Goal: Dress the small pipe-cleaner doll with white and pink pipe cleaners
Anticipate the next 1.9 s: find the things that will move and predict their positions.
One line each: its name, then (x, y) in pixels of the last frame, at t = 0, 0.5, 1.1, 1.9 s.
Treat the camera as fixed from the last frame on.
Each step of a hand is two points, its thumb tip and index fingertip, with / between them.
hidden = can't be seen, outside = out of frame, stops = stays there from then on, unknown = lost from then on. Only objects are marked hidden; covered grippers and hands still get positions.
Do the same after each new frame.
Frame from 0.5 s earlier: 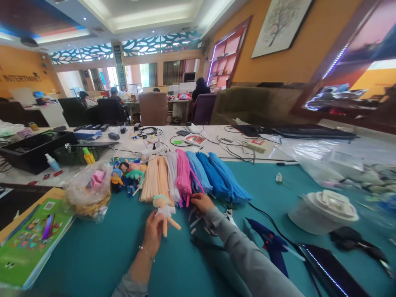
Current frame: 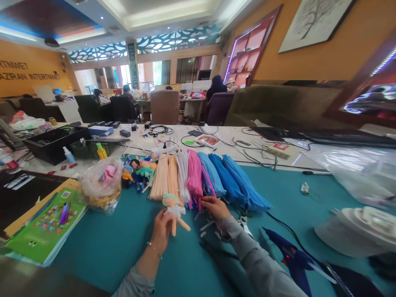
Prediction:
right hand: (199, 198)/(198, 197) (199, 204)/(199, 204) (199, 198)/(200, 195) (209, 183)/(212, 182)

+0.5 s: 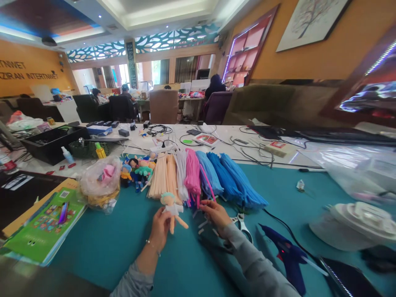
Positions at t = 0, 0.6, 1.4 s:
right hand: (197, 202)/(197, 202) (197, 196)/(199, 193) (207, 181)/(210, 180)

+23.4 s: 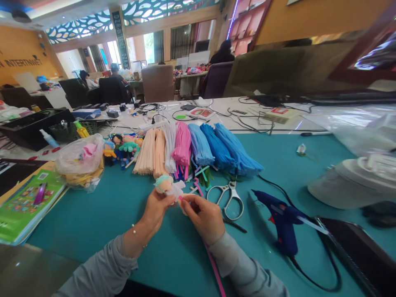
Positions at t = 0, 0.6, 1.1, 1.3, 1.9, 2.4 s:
long pink pipe cleaner: (208, 251) (209, 252) (208, 251) (208, 250) (207, 242) (207, 250)
left hand: (178, 196)/(170, 188) (174, 194)/(166, 183) (172, 193)/(164, 182) (170, 191)/(163, 181) (175, 193)/(170, 185) (168, 187)/(170, 188)
right hand: (183, 199)/(180, 201) (181, 199)/(178, 200) (184, 203)/(182, 207) (185, 203)/(185, 208) (185, 194)/(183, 195) (184, 201)/(181, 201)

